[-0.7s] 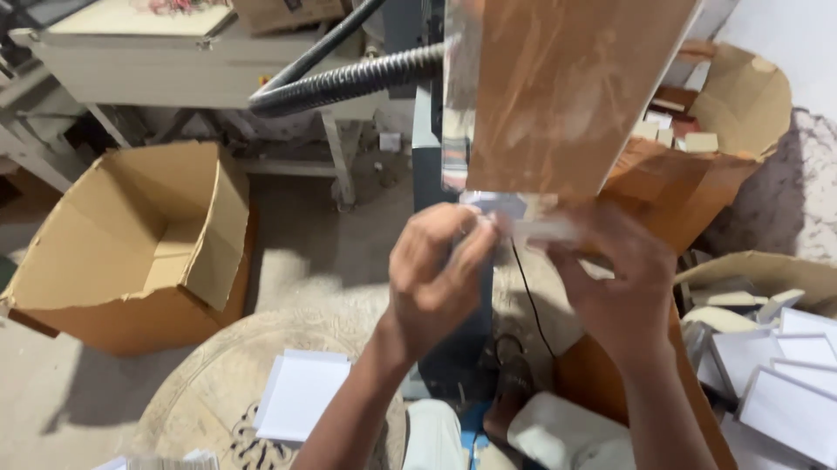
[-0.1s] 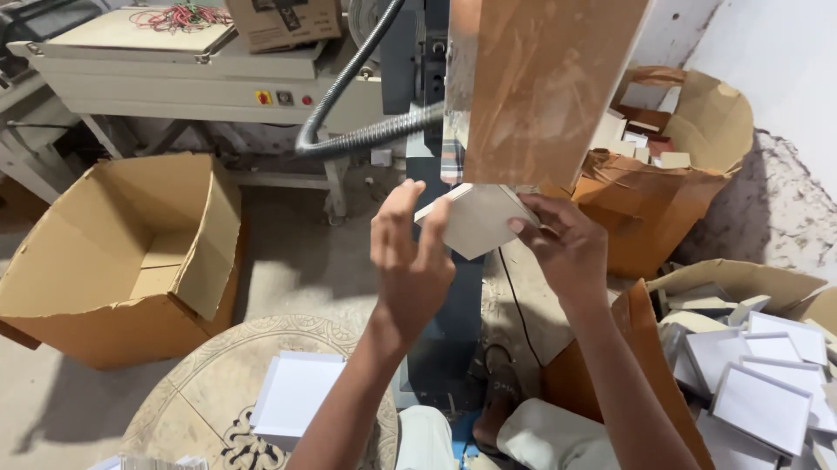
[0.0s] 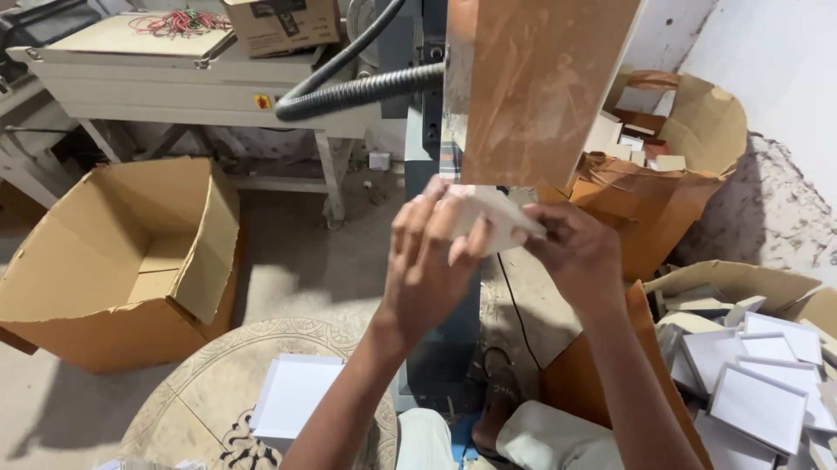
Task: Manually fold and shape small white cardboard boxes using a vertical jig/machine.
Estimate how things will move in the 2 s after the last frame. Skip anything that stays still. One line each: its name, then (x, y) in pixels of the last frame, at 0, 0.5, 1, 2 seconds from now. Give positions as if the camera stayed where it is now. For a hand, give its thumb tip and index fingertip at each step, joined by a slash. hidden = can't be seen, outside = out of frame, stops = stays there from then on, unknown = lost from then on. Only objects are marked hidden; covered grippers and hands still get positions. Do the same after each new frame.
small white cardboard box: (489, 217) (477, 219) (483, 220) (527, 359)
left hand: (460, 230)/(477, 213) (430, 222)/(441, 190) (439, 218)/(446, 202) (481, 455)/(441, 293)
right hand: (521, 235)/(527, 209) (515, 220)/(519, 199) (522, 223)/(537, 193) (545, 413)/(554, 419)

